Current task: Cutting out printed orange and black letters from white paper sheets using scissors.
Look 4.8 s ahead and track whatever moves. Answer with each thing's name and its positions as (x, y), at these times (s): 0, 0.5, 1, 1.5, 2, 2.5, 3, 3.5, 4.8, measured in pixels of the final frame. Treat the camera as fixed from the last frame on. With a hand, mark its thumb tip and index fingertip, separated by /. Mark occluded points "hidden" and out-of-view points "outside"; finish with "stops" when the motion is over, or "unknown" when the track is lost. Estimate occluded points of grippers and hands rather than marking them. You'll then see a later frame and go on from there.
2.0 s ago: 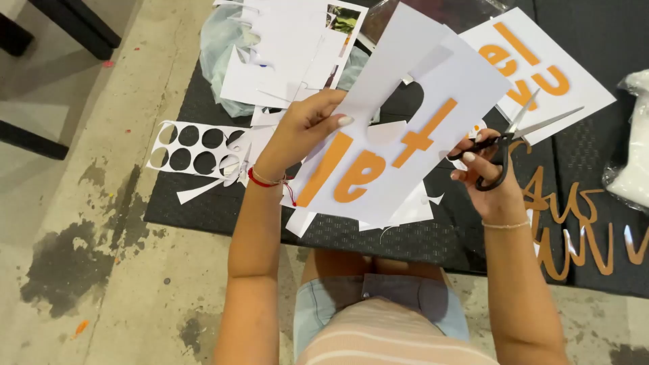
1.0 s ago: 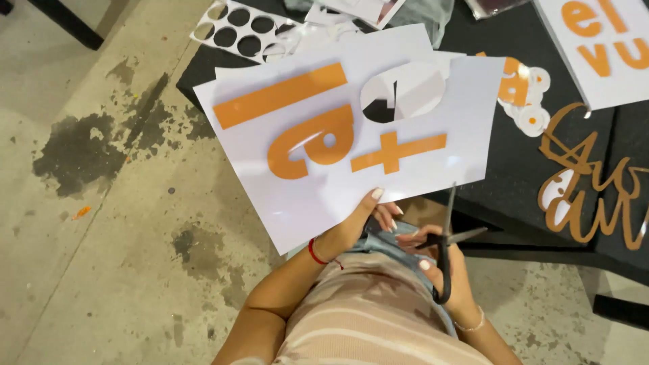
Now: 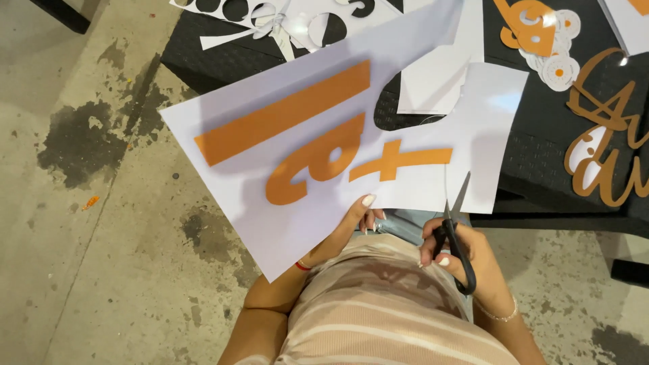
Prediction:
white sheet with orange letters l, a, t: (340, 142) (340, 140) (349, 144) (347, 155) (346, 153) (346, 157) (346, 153) (369, 136) (402, 134)
black-handled scissors: (449, 225) (450, 224) (451, 228) (453, 228) (451, 229) (449, 228) (448, 227) (477, 251) (465, 239)
left hand: (369, 195)/(380, 222) (368, 204)/(386, 230) (369, 210)/(386, 241) (370, 219)/(391, 248) (371, 218)/(392, 247) (369, 216)/(392, 244) (370, 215)/(390, 240) (364, 198)/(361, 226) (365, 205)/(356, 235)
right hand: (436, 256)/(423, 236) (424, 244)/(430, 241) (422, 242)/(427, 252) (429, 240)/(438, 254) (428, 239)/(438, 251) (425, 237)/(434, 250) (415, 238)/(422, 252) (485, 270)/(442, 277) (455, 272)/(463, 269)

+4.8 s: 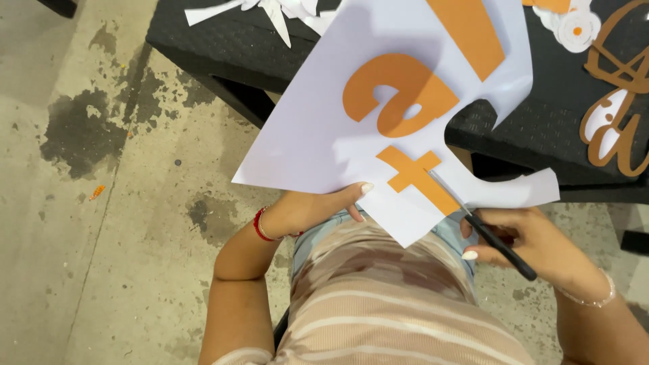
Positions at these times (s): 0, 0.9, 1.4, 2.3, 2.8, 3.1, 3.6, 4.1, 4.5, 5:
white sheet with orange letters l, a, t: (406, 109) (401, 106) (406, 108) (421, 123) (415, 117) (406, 129) (388, 147) (383, 147) stops
black-handled scissors: (473, 218) (471, 216) (469, 217) (467, 217) (472, 222) (460, 191) (456, 181) (457, 178) (453, 179) (452, 172)
left hand: (367, 187)/(359, 219) (366, 191)/(367, 207) (369, 192)/(377, 188) (382, 207)/(386, 217) (384, 204)/(392, 208) (400, 208)/(398, 234) (413, 212)/(384, 236) (405, 212)/(399, 239) (414, 205)/(400, 237) (420, 207)/(403, 236)
right hand: (462, 252)/(471, 248) (463, 254)/(470, 248) (461, 250)/(481, 250) (454, 251)/(484, 247) (457, 261)/(467, 251) (452, 241)/(439, 226) (441, 223)/(434, 213) (454, 231)/(450, 225) (454, 229)/(453, 226) (459, 220)/(460, 219)

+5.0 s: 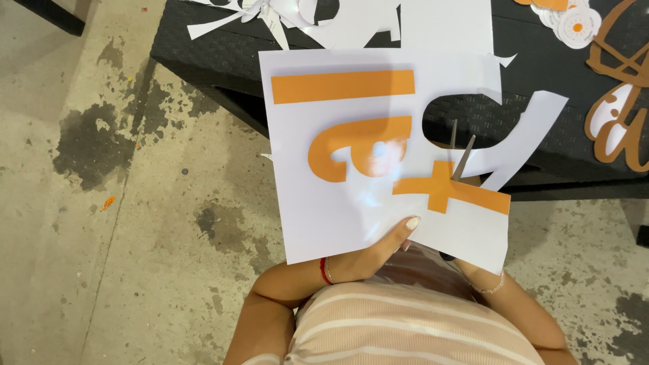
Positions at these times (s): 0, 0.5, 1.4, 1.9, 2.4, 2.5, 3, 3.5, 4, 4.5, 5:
white sheet with orange letters l, a, t: (381, 157) (385, 159) (384, 51) (437, 107) (442, 120) (440, 121) (443, 121) (442, 121) (480, 92) (533, 136) (532, 139)
black-handled scissors: (455, 177) (455, 173) (488, 137) (492, 181) (497, 200) (497, 199) (498, 197) (496, 196) (489, 193) (489, 211) (488, 211)
left hand: (422, 218)/(406, 247) (424, 218)/(406, 247) (437, 92)/(407, 82) (401, 192)/(406, 167) (401, 210)/(406, 192) (401, 211)/(406, 195) (401, 211)/(408, 194) (403, 211)/(395, 209) (416, 191)/(390, 150) (408, 194)/(413, 148) (408, 197)/(417, 110)
right hand: (464, 225)/(465, 225) (466, 211)/(468, 213) (454, 131)/(460, 144) (482, 215)/(469, 198) (484, 234)/(473, 211) (488, 235)/(477, 205) (484, 233)/(480, 218) (485, 227)/(486, 220) (470, 227)/(464, 217) (487, 252)/(478, 234) (488, 253)/(482, 232)

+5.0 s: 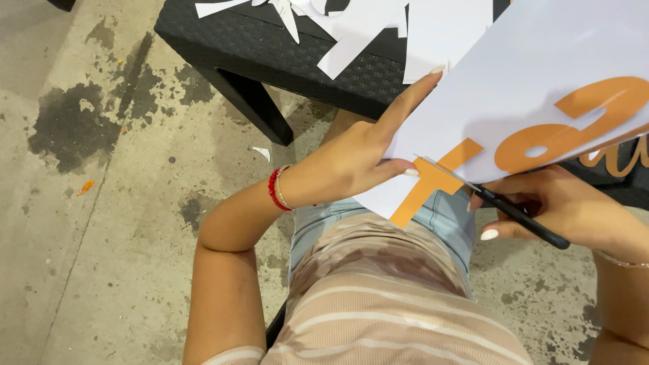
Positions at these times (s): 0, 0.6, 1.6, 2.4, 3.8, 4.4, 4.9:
white sheet with orange letters l, a, t: (537, 106) (546, 91) (534, 94) (510, 95) (535, 172) (526, 163) (528, 158)
black-handled scissors: (483, 193) (485, 192) (480, 185) (478, 191) (464, 210) (463, 201) (467, 206)
left hand: (412, 167)/(430, 75) (411, 165)/(430, 72) (408, 163)/(421, 69) (417, 153)/(413, 84) (421, 187)/(424, 118) (416, 176)/(419, 103) (416, 177)/(419, 108)
right hand: (481, 231)/(475, 214) (481, 229)/(472, 204) (478, 224)/(483, 209) (477, 230)/(458, 225) (514, 222)/(496, 212) (537, 235)/(511, 221) (508, 245)/(476, 223)

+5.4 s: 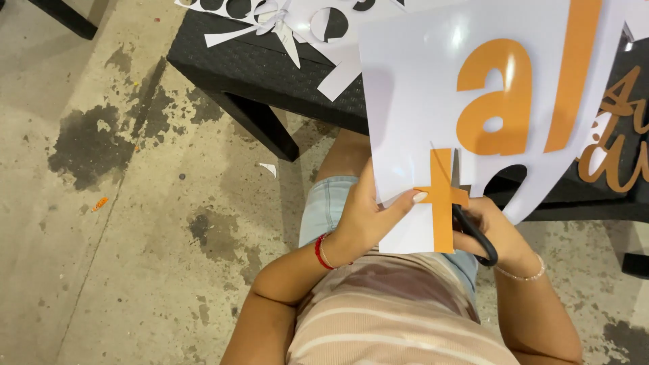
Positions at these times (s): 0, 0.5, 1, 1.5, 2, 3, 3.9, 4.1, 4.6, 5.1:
white sheet with orange letters l, a, t: (477, 112) (467, 112) (468, 111) (466, 110) (470, 117) (478, 122) (518, 148) (518, 148) (513, 139) (488, 119)
black-handled scissors: (457, 208) (455, 209) (452, 206) (452, 203) (453, 198) (496, 224) (494, 216) (493, 214) (500, 196) (480, 192)
left hand: (418, 192)/(402, 157) (418, 199)/(401, 165) (420, 196)/(401, 162) (417, 195)/(399, 165) (421, 202)/(404, 166) (413, 195)/(401, 174) (420, 221)/(434, 172) (420, 220)/(435, 178) (352, 170)/(416, 157) (429, 151)/(432, 156)
right hand: (434, 239)/(430, 228) (420, 225)/(424, 215) (420, 223)/(426, 213) (428, 217)/(432, 213) (417, 215)/(430, 213) (502, 251)/(459, 248) (486, 253)/(493, 250) (492, 251)/(493, 245) (494, 237)/(486, 218) (457, 225)/(453, 198)

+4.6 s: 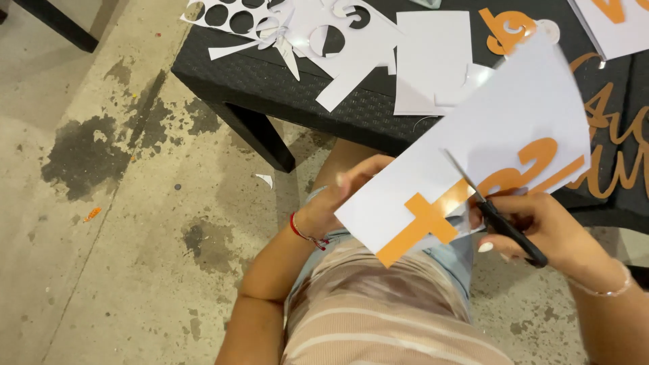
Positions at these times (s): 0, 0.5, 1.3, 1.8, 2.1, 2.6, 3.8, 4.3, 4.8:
white sheet with orange letters l, a, t: (492, 152) (468, 134) (454, 141) stops
black-handled scissors: (484, 205) (464, 201) (510, 210) (515, 210) (517, 214) (514, 211) (505, 210) (507, 210) (501, 211)
left hand: (345, 179)/(405, 167) (416, 163)/(419, 167) (427, 184)/(428, 170) (422, 179)/(420, 174) (422, 185)/(415, 185) (422, 183)/(418, 183) (425, 181)/(418, 176) (424, 182)/(421, 173) (428, 184)/(428, 162)
right hand: (479, 244)/(472, 227) (444, 232)/(440, 207) (500, 247)/(493, 232) (509, 251)/(503, 234) (511, 256)/(510, 238) (508, 251)/(511, 239) (495, 251)/(501, 235) (501, 252)/(506, 234) (495, 257)/(498, 235)

